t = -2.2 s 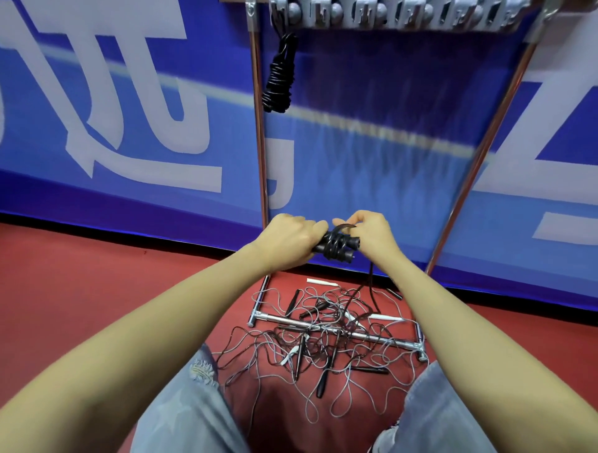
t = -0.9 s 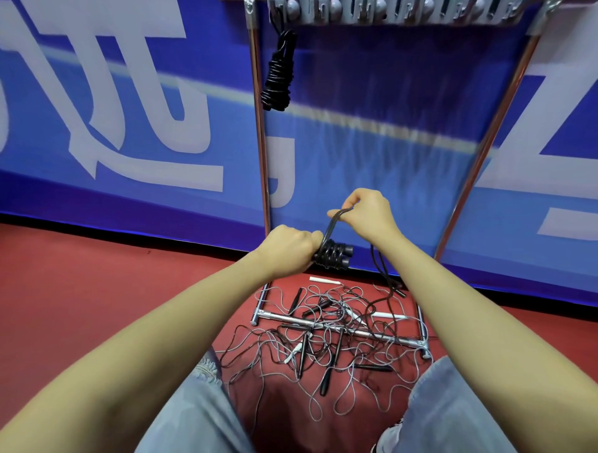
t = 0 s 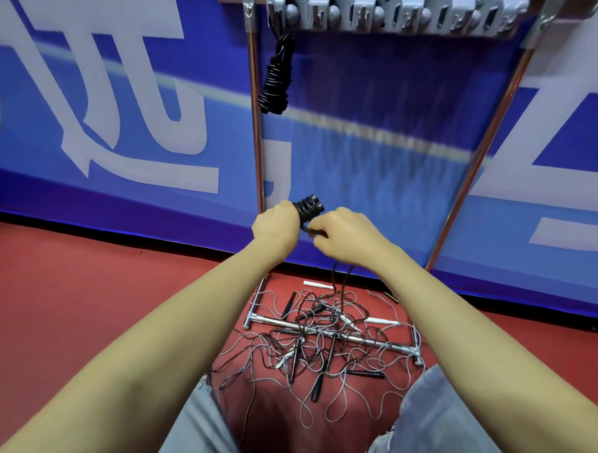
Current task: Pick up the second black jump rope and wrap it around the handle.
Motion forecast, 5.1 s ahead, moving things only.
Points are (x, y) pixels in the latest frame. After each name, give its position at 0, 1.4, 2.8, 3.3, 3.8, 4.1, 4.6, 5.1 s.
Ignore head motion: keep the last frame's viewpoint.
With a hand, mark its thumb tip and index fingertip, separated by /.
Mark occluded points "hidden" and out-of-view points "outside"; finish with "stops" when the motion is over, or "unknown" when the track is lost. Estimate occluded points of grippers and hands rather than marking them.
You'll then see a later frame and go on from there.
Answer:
black jump rope: (306, 209) (327, 190) (325, 244) (318, 195) (321, 247) (321, 268) (316, 179) (313, 222)
left hand: (280, 221)/(283, 214) (315, 205)/(305, 187) (316, 223)/(298, 226) (301, 214)/(292, 202) (292, 229)/(292, 231) (293, 251)/(289, 249) (307, 204)/(296, 190) (288, 222)/(288, 216)
right hand: (320, 231)/(314, 238) (316, 219)/(329, 231) (323, 220)/(345, 226) (325, 235)/(343, 242) (333, 221)/(324, 218) (322, 229)/(330, 228) (327, 228)/(338, 234) (327, 228)/(323, 230)

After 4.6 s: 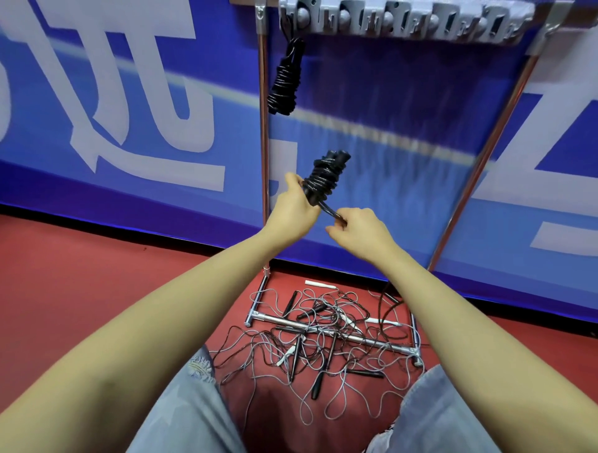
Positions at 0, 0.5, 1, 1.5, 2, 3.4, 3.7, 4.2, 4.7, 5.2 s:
black jump rope: (323, 178) (319, 221) (324, 255) (335, 206) (323, 201) (336, 186) (325, 187) (305, 229) (314, 254) (323, 213)
left hand: (314, 202)/(304, 189) (294, 220)/(294, 214) (306, 233)/(298, 227) (325, 220)/(313, 214) (300, 216)/(291, 203) (321, 212)/(318, 189) (306, 214)/(301, 196) (282, 223)/(286, 217) (283, 233)/(293, 226) (322, 242)/(323, 214)
right hand: (333, 227)/(344, 232) (333, 226)/(329, 228) (332, 229)/(324, 235) (329, 219)/(330, 223) (319, 244)/(336, 247) (334, 213)/(344, 226) (319, 238)/(333, 241) (302, 232)/(315, 226) (299, 241)/(316, 243) (325, 210)/(328, 230)

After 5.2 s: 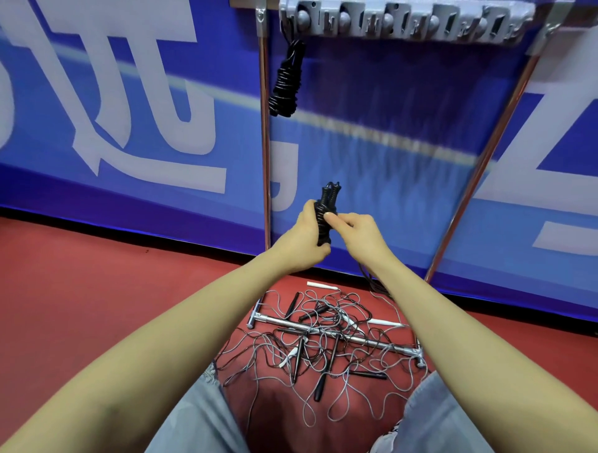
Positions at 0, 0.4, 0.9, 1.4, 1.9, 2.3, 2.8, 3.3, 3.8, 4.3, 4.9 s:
black jump rope: (324, 215) (317, 208) (326, 225) (316, 251) (318, 226) (319, 205) (324, 192) (319, 205) (321, 193) (317, 203) (332, 202)
left hand: (324, 244)/(324, 215) (304, 224)/(303, 211) (317, 230)/(318, 222) (293, 247)/(300, 239) (308, 239)/(312, 214) (321, 226)/(319, 197) (314, 219)/(316, 181) (334, 219)/(323, 190) (322, 217)/(313, 180) (334, 215)/(317, 187) (330, 217)/(323, 183)
right hand: (327, 212)/(330, 231) (329, 227)/(322, 236) (344, 226)/(341, 231) (335, 221)/(338, 222) (325, 218)/(328, 225) (325, 200)/(328, 196) (327, 201)/(327, 194) (327, 203)/(333, 202) (330, 208)/(328, 202) (340, 201)/(342, 198) (338, 213)/(338, 199)

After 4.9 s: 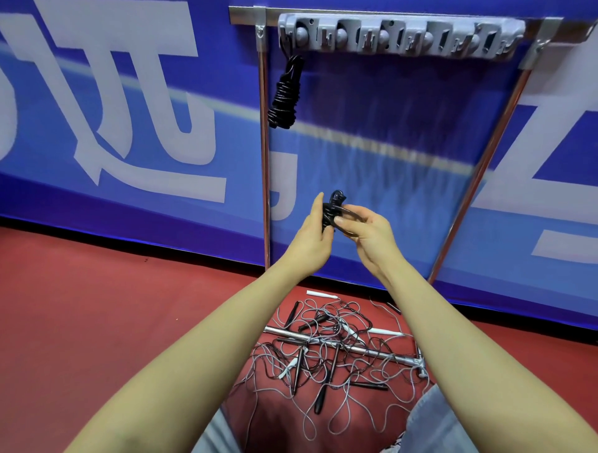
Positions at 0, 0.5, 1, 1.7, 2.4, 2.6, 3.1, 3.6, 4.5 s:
black jump rope: (331, 213) (320, 209) (326, 201) (321, 219) (321, 227) (323, 229) (322, 229) (333, 225) (330, 231)
left hand: (329, 227)/(322, 194) (327, 234)/(317, 201) (327, 225)/(313, 184) (334, 236)/(325, 217) (331, 249)/(334, 222) (333, 250)/(331, 227) (329, 249)/(326, 228) (351, 238)/(339, 209) (341, 210)/(340, 222)
right hand: (337, 223)/(337, 209) (334, 211)/(332, 204) (326, 206)/(330, 194) (332, 210)/(341, 214) (333, 216)/(327, 205) (333, 213)/(330, 198) (329, 217)/(330, 222) (342, 218)/(344, 217) (339, 218)/(349, 219)

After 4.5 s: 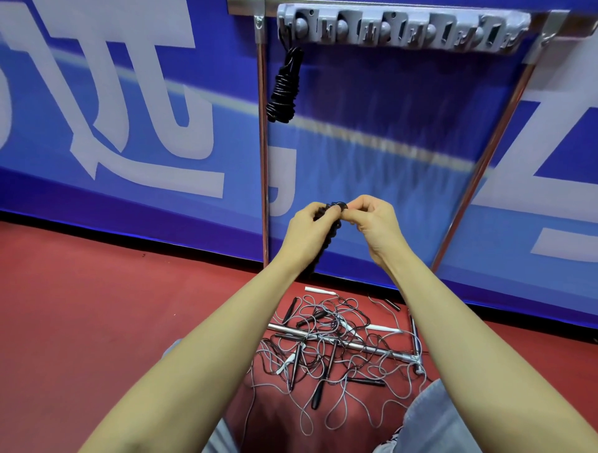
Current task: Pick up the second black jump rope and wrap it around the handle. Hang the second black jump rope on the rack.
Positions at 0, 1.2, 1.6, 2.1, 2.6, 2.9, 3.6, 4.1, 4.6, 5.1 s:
black jump rope: (328, 227) (322, 221) (327, 214) (331, 223) (332, 209) (332, 211) (343, 218) (313, 171) (311, 93) (315, 72)
left hand: (339, 206)/(338, 219) (331, 236)/(323, 209) (317, 224)/(315, 201) (320, 239)/(323, 217) (343, 227)/(324, 209) (335, 232)/(336, 173) (330, 233)/(335, 199) (329, 169)/(318, 155) (315, 45)/(311, 42) (316, 19)/(316, 22)
right hand: (338, 214)/(348, 215) (335, 210)/(342, 212) (338, 214)/(347, 211) (349, 218)/(352, 216) (352, 195)/(349, 188) (352, 196)/(341, 193) (361, 208)/(347, 204) (331, 151)/(326, 145) (320, 43)/(314, 37) (331, 23)/(323, 23)

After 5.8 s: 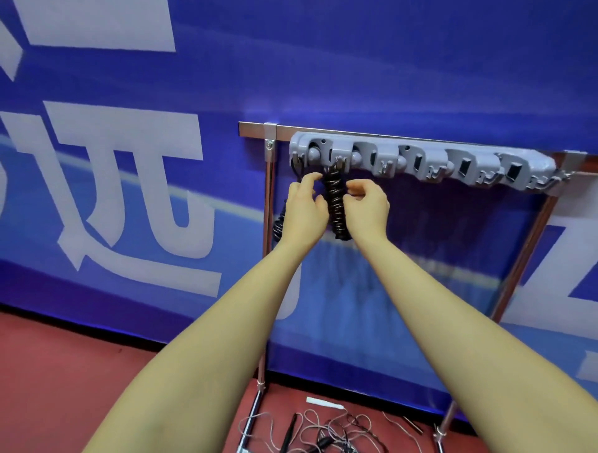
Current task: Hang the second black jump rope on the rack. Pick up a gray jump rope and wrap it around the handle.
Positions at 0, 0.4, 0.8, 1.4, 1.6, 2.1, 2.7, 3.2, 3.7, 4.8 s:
gray jump rope with black handles: hidden hidden hidden (293, 432) (293, 438) (305, 383) (342, 354) (338, 371) (360, 352) (347, 352)
left hand: (317, 195)/(322, 176) (297, 311)/(304, 310) (273, 396)/(277, 399) (285, 452)/(288, 433) (286, 445)/(287, 442) (298, 380)/(299, 388) (327, 366)/(327, 340) (346, 348)/(343, 379) (337, 377)/(341, 357) (322, 319)/(338, 341)
right hand: (352, 199)/(347, 184) (339, 302)/(327, 295) (307, 393)/(300, 392) outside/(301, 447) (300, 437)/(298, 438) (307, 387)/(307, 390) (343, 345)/(335, 358) (343, 407)/(335, 385) (362, 328)/(355, 351) (341, 384)/(343, 411)

